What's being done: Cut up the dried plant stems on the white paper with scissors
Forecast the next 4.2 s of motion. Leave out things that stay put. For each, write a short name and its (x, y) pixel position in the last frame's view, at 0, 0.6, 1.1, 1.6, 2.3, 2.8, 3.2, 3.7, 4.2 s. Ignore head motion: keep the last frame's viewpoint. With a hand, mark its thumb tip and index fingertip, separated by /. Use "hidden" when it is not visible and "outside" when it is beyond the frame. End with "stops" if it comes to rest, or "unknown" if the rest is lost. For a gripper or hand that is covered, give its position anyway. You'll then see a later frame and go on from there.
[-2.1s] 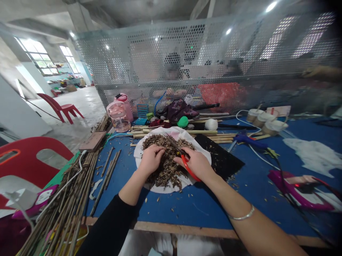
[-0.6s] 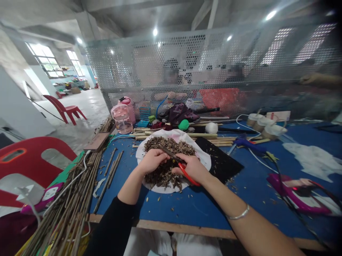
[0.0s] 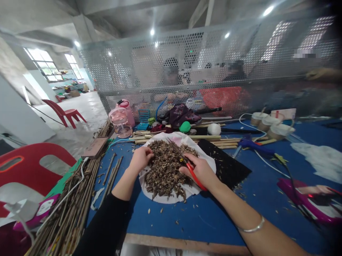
pile of dried brown stem pieces: (167, 168) (167, 168) (166, 169) (169, 168) (166, 167) (168, 167) (169, 161) (168, 163) (169, 166)
left hand: (153, 155)/(153, 155) (156, 159)/(157, 159) (158, 159)/(158, 155) (174, 157)/(178, 152) (141, 162)/(139, 161) (155, 156)/(159, 154) (171, 171)/(172, 168) (172, 163)/(173, 165) (169, 156)/(171, 156)
right hand: (179, 168)/(181, 157) (178, 167)/(181, 158) (178, 168)/(180, 159) (180, 165)/(183, 155) (180, 165)/(183, 156) (180, 164)/(183, 155) (180, 165)/(183, 155) (179, 165)/(182, 155) (175, 176)/(178, 158)

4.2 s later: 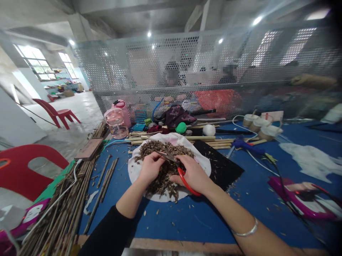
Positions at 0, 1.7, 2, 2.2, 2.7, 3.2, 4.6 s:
scissors with red and yellow handles: (178, 164) (175, 169) (181, 162) (184, 158) (188, 159) (182, 161) (175, 167)
left hand: (166, 156)/(167, 156) (163, 160)/(162, 166) (155, 158)/(156, 151) (157, 156)/(162, 151) (166, 161)/(171, 162) (156, 154)/(156, 151) (163, 157)/(161, 159)
right hand: (171, 176)/(174, 158) (168, 178)/(171, 168) (181, 165)/(174, 165) (187, 162)/(177, 163) (186, 163)/(178, 157) (174, 167)/(178, 157) (169, 173)/(172, 166)

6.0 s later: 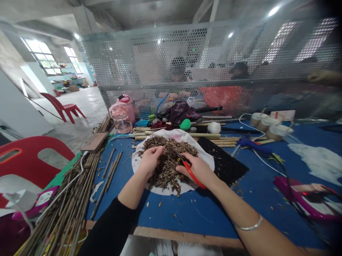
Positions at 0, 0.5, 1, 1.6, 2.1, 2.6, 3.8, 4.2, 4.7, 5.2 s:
scissors with red and yellow handles: (183, 160) (179, 161) (180, 160) (179, 162) (177, 165) (183, 161) (181, 162) (181, 163) (181, 162) (178, 165)
left hand: (164, 146)/(165, 150) (167, 150)/(165, 152) (169, 153)/(168, 155) (171, 156)/(170, 157) (168, 156)/(168, 160) (160, 185)/(157, 172) (147, 177)/(149, 178) (148, 168)/(149, 171) (166, 155)/(162, 151) (167, 158)/(159, 153)
right hand: (177, 167)/(179, 156) (171, 172)/(176, 154) (172, 169)/(176, 155) (170, 173)/(175, 156) (171, 171)/(174, 163) (176, 164)/(179, 157) (175, 166)/(178, 159) (174, 167)/(177, 158) (174, 170)/(177, 157) (170, 177)/(172, 161)

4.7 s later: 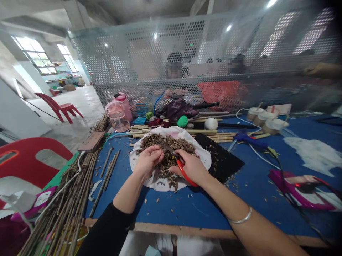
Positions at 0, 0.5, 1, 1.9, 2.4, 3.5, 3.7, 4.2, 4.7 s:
scissors with red and yellow handles: (177, 159) (174, 162) (174, 162) (182, 152) (182, 153) (179, 157) (177, 157) stops
left hand: (162, 152)/(158, 148) (163, 155)/(155, 151) (163, 157)/(158, 156) (165, 153)/(171, 147) (152, 144)/(158, 140) (160, 148)/(161, 150) (163, 149)/(165, 151) (167, 152)/(169, 152) (166, 153)/(169, 154)
right hand: (170, 167)/(174, 154) (167, 174)/(169, 158) (169, 168)/(171, 159) (176, 156)/(179, 148) (176, 157)/(179, 149) (171, 161)/(175, 152) (171, 164)/(174, 152) (168, 168)/(173, 150) (168, 169)/(172, 151)

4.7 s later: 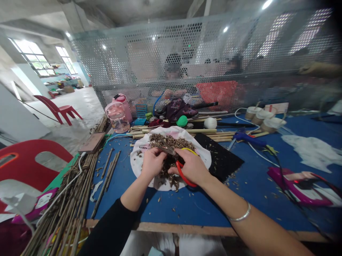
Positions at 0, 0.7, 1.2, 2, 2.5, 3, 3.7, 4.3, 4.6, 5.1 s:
scissors with red and yellow handles: (177, 157) (180, 156) (187, 150) (180, 155) (177, 158) (176, 161) (184, 154) (182, 154) (180, 157) (178, 157)
left hand: (167, 152)/(170, 154) (158, 144)/(156, 148) (160, 140)/(160, 140) (157, 142)/(155, 137) (166, 150)/(164, 148) (164, 150)/(162, 151) (157, 140)/(153, 141) (155, 134)/(156, 136) (161, 142)/(160, 142) (160, 144)/(162, 147)
right hand: (169, 168)/(173, 151) (173, 162)/(176, 151) (179, 154)/(183, 146) (173, 165)/(177, 150) (169, 169)/(174, 152) (170, 166)/(177, 167) (176, 159)/(179, 156) (176, 160)/(178, 154) (173, 161)/(176, 153) (172, 164)/(174, 154)

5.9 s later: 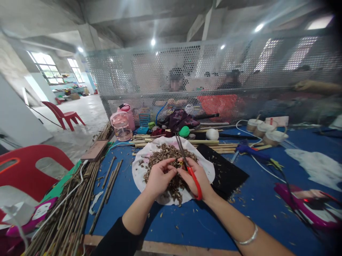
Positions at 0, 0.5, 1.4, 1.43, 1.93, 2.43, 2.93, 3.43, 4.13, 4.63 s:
scissors with red and yellow handles: (186, 164) (187, 164) (179, 170) (179, 170) (179, 173) (179, 172) (189, 162) (185, 162) (197, 159) (202, 156)
left hand: (178, 170)/(176, 160) (178, 170)/(179, 166) (171, 161)/(172, 163) (171, 162)/(172, 164) (170, 162)/(171, 167) (170, 161)/(170, 166) (181, 169)/(182, 166) (180, 167)/(178, 180) (185, 167)/(192, 182) (183, 156)/(181, 168)
right hand: (178, 169)/(178, 161) (178, 169)/(180, 159) (170, 183)/(174, 161) (170, 182)/(174, 161) (171, 183)/(173, 166) (172, 179)/(174, 170) (200, 160)/(177, 161) (185, 166)/(196, 179) (198, 156)/(204, 171) (196, 173)/(185, 161)

